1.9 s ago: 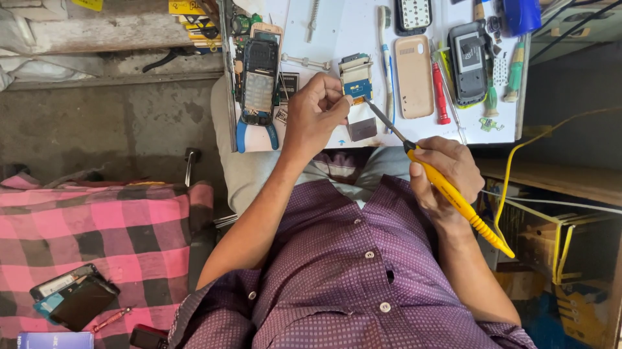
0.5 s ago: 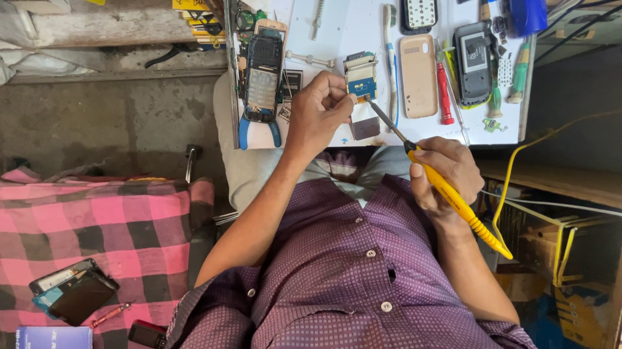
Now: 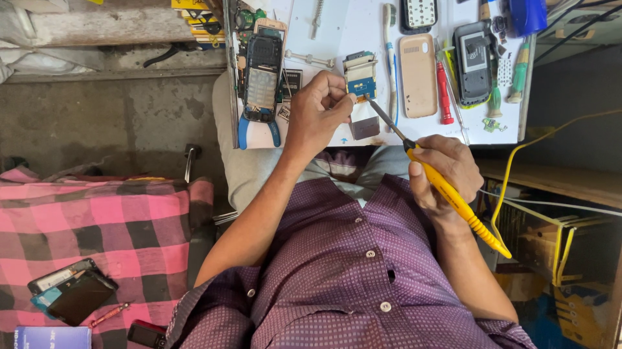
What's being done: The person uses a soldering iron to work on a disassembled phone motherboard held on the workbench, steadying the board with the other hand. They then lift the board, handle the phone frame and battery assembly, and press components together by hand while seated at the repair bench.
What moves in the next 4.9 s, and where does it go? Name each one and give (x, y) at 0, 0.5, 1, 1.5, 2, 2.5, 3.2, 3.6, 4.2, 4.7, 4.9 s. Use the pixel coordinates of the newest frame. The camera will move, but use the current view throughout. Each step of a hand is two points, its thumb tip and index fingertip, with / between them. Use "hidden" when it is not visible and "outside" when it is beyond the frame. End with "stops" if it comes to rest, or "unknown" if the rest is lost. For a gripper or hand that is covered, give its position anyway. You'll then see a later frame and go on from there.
right hand: (411, 155)/(420, 150) (413, 154)/(420, 149) (409, 153)/(418, 148) (406, 153)/(414, 149) (405, 153)/(413, 149) (404, 155)/(412, 150) (404, 152)/(412, 149) (402, 152)/(409, 147) stops

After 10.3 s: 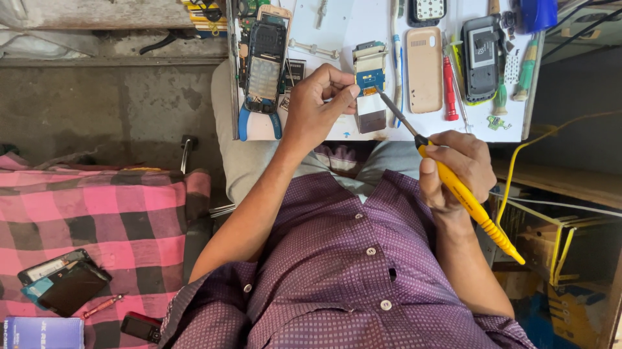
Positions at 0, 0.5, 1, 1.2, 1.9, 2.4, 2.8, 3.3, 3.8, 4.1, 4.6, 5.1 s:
yellow soldering iron: (453, 182) (443, 182) (443, 182) (443, 181) (443, 181) (446, 182) (446, 181) (451, 183) (471, 185) (476, 183) (486, 179) (531, 143)
blue phone motherboard with attached screen: (370, 86) (371, 87) (372, 87) (371, 87) (371, 86) (372, 86) (371, 86) (371, 87) (367, 92) (367, 92) (368, 88) (365, 74)
left hand: (356, 90)/(353, 85) (357, 89)/(353, 83) (358, 90)/(354, 84) (356, 90)/(353, 83) (356, 89)/(353, 84) (357, 89)/(353, 85) (356, 89)/(353, 84) (356, 90)/(353, 84) (351, 88)/(350, 82) (343, 79)/(339, 47) (356, 75)/(353, 51) (350, 81)/(354, 41)
right hand: (424, 153)/(432, 147) (415, 154)/(424, 150) (414, 152)/(422, 149) (414, 152)/(422, 147) (413, 151)/(423, 148) (416, 150)/(424, 147) (417, 150)/(426, 147) (422, 152)/(431, 147) (446, 157)/(455, 149) (451, 156)/(460, 149) (462, 153)/(469, 146) (504, 124)/(522, 118)

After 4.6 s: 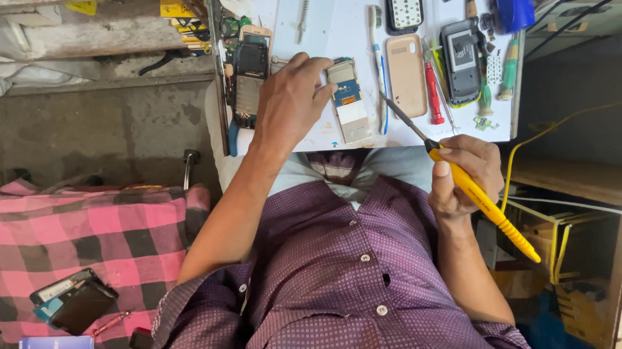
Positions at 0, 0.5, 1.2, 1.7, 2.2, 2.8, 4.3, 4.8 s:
yellow soldering iron: (465, 182) (502, 146) (448, 92) (429, 95) (440, 92) (456, 87) (446, 91) (444, 92)
blue phone motherboard with attached screen: (348, 100) (341, 88) (322, 67) (319, 67) (330, 67) (328, 58) (336, 64) (335, 65)
left hand: (335, 88)/(330, 66) (328, 96)/(327, 58) (311, 92)/(307, 62) (310, 92)/(300, 52) (317, 89)/(312, 45) (272, 62)/(260, 45) (339, 133)/(320, 50) (339, 135)/(319, 53)
right hand: (439, 159)/(447, 151) (474, 129)/(492, 122) (409, 81)/(433, 73) (388, 83)/(410, 76) (400, 78)/(422, 73) (417, 72)/(440, 67) (404, 79)/(423, 72) (402, 80)/(420, 73)

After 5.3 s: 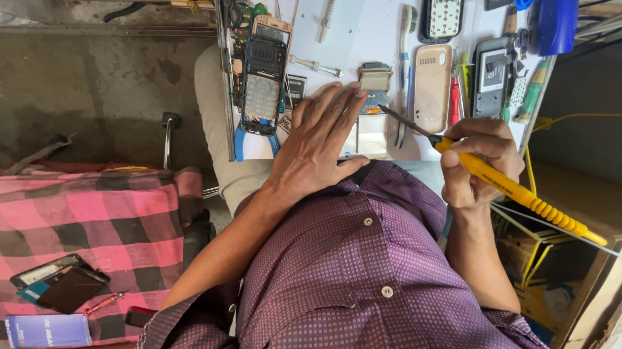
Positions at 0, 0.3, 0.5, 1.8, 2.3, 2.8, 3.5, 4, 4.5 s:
right hand: (444, 150)/(462, 142) (444, 151)/(461, 142) (444, 150)/(460, 141) (444, 148)/(459, 140) (441, 149)/(458, 140) (441, 149)/(457, 139) (436, 153)/(448, 142) stops

